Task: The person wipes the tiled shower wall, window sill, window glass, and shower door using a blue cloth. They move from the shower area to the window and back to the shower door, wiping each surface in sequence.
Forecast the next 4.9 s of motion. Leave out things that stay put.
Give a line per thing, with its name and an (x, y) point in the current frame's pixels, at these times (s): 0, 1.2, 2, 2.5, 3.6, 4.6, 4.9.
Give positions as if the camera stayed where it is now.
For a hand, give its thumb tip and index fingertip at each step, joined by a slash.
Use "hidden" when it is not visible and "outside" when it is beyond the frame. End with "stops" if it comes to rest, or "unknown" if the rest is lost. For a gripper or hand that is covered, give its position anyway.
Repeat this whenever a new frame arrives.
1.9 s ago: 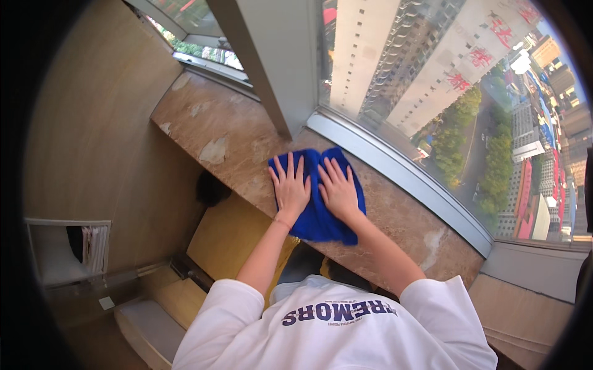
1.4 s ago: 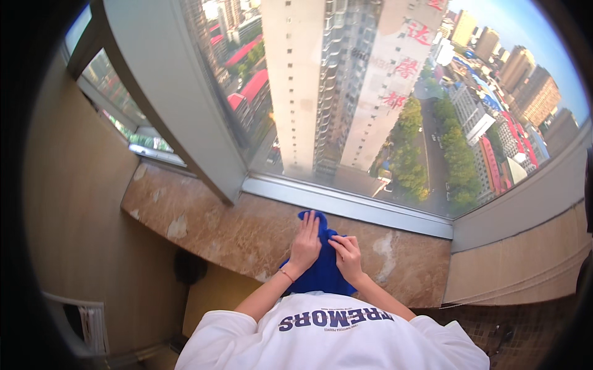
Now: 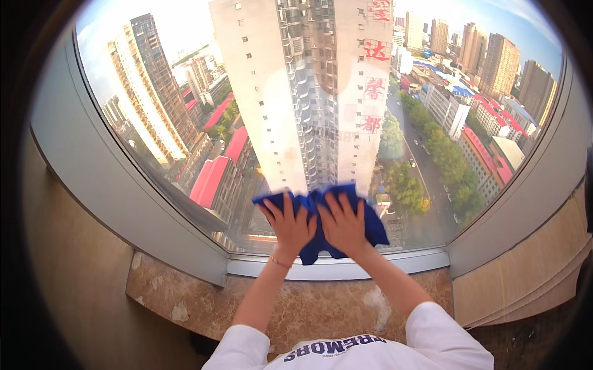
blue cloth: (320, 220) (252, 164) (295, 224) (296, 223) (240, 193) (293, 248) (332, 189)
left hand: (313, 212)/(302, 203) (254, 158)/(226, 136) (300, 229)/(290, 221) (304, 229)/(293, 216) (242, 182)/(219, 163) (286, 246)/(261, 243) (332, 189)/(310, 164)
right hand: (323, 216)/(316, 201) (263, 166)/(256, 141) (305, 232)/(301, 222) (305, 233)/(303, 222) (252, 191)/(236, 169) (306, 253)/(295, 243) (345, 179)/(355, 154)

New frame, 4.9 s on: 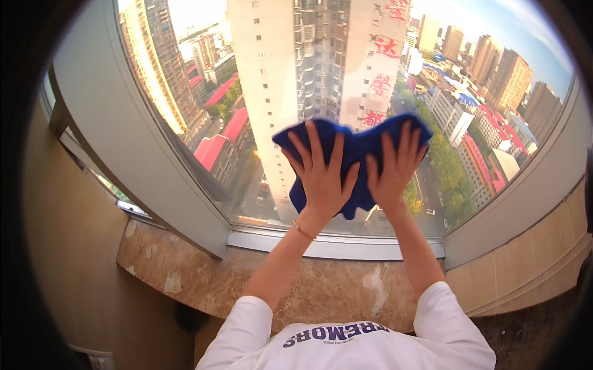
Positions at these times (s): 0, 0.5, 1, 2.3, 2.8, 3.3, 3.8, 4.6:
blue cloth: (355, 162) (353, 230) (418, 168) (442, 216) (408, 241) (407, 262) (385, 255) (404, 244)
left hand: (355, 162)/(338, 135) (345, 232)/(342, 217) (413, 156)/(412, 127) (440, 212)/(452, 199) (402, 242)/(415, 234) (403, 272)/(405, 252) (382, 262)/(383, 244) (396, 242)/(403, 226)
right hand: (368, 155)/(380, 133) (368, 227)/(374, 216) (434, 149)/(457, 129) (449, 210)/(467, 203) (412, 243)/(432, 236) (414, 259)/(425, 248) (389, 251)/(404, 241) (418, 235)/(434, 233)

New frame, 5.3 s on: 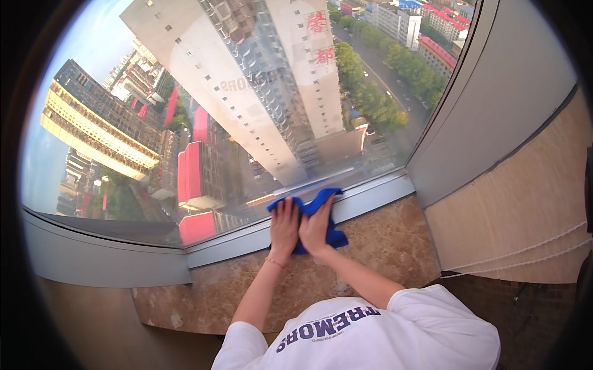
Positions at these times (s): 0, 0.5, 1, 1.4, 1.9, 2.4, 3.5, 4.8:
blue cloth: (308, 220) (350, 200) (277, 229) (300, 210) (200, 238) (247, 240) (253, 271) (235, 316)
left hand: (297, 218)/(295, 203) (339, 210)/(335, 188) (266, 227)/(244, 227) (296, 206)/(270, 207) (187, 235)/(178, 244) (241, 232)/(221, 237) (243, 259)/(224, 257) (229, 316)/(209, 314)
right hand: (308, 212)/(327, 192) (365, 178)/(380, 161) (278, 231)/(265, 221) (305, 211)/(296, 200) (212, 239)/(194, 235) (263, 240)/(244, 235) (263, 277)/(247, 258) (243, 314)/(230, 298)

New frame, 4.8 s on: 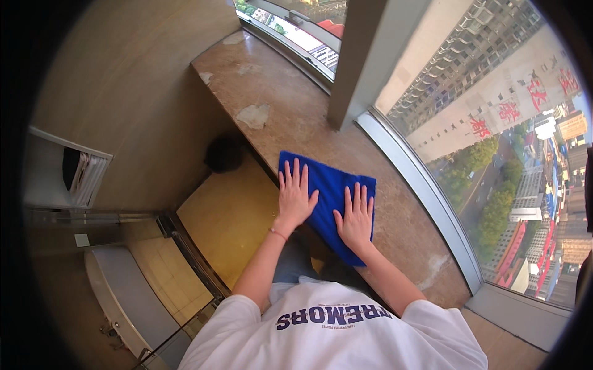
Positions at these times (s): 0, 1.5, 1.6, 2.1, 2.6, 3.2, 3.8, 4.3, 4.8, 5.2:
blue cloth: (327, 202) (269, 99) (264, 92) (250, 75) (283, 104) (238, 60) (226, 82) (256, 79) (299, 85) (277, 61)
left hand: (317, 191)/(305, 165) (264, 82)/(259, 66) (261, 76)/(258, 60) (250, 63)/(249, 51) (289, 95)/(299, 79) (245, 47)/(247, 35) (225, 78)/(226, 63) (264, 64)/(268, 51) (306, 72)/(311, 63) (279, 45)/(280, 43)
right hand: (337, 210)/(350, 188) (281, 90)/(294, 75) (276, 84)/(289, 70) (260, 64)/(273, 51) (303, 101)/(322, 94) (248, 54)/(255, 43) (231, 81)/(236, 69) (274, 76)/(273, 68) (311, 74)/(325, 74) (280, 52)/(287, 49)

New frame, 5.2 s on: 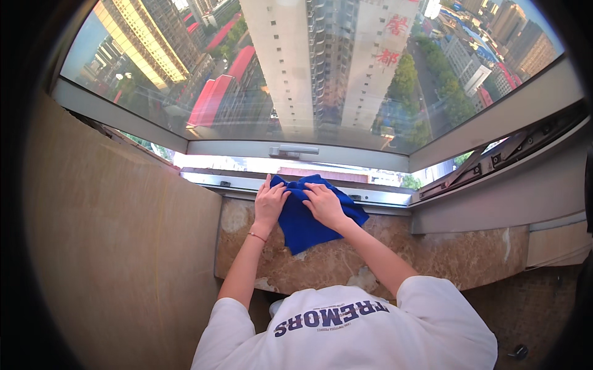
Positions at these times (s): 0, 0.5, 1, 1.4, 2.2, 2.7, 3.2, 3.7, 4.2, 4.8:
blue cloth: (310, 213) (321, 216) (305, 172) (308, 176) (316, 173) (338, 174) (362, 174) (372, 170) (396, 43) (391, 7)
left hand: (290, 192)/(286, 188) (302, 189)/(300, 188) (282, 150)/(280, 143) (302, 162)/(304, 148) (322, 173)/(297, 159) (337, 182)/(325, 162) (354, 174)/(355, 157) (347, 160)/(352, 148) (417, 41)/(416, 3) outside
right hand: (304, 202)/(306, 192) (334, 192)/(333, 187) (317, 153)/(316, 149) (318, 156)/(317, 151) (330, 164)/(329, 159) (353, 163)/(351, 158) (386, 167)/(388, 161) (401, 162)/(404, 160) (444, 49)/(450, 22) (422, 2)/outside

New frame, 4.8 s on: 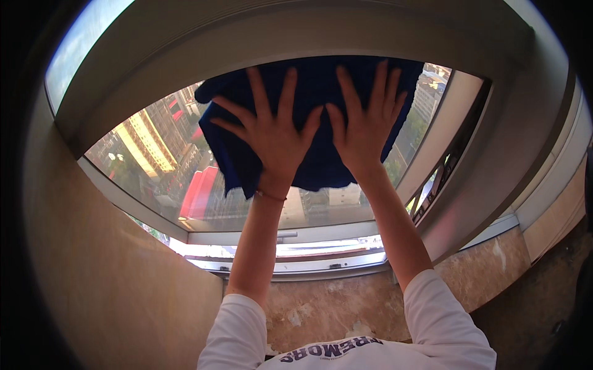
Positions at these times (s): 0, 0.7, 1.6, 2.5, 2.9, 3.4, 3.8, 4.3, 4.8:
blue cloth: (310, 120) (264, 129) (169, 154) (332, 84) (146, 148) (249, 120) (287, 124) (243, 126) (232, 126)
left hand: (323, 106)/(294, 71) (263, 110)/(241, 85) (161, 139)/(135, 136) (335, 91)/(346, 49) (121, 134)/(106, 128) (224, 111)/(207, 103) (281, 113)/(266, 101) (255, 116)/(236, 108) (251, 110)/(227, 97)
right hand: (331, 106)/(339, 74) (286, 110)/(280, 98) (162, 149)/(154, 139) (377, 80)/(400, 43) (160, 137)/(138, 125) (295, 96)/(272, 70) (323, 102)/(323, 74) (254, 115)/(249, 84) (243, 118)/(233, 90)

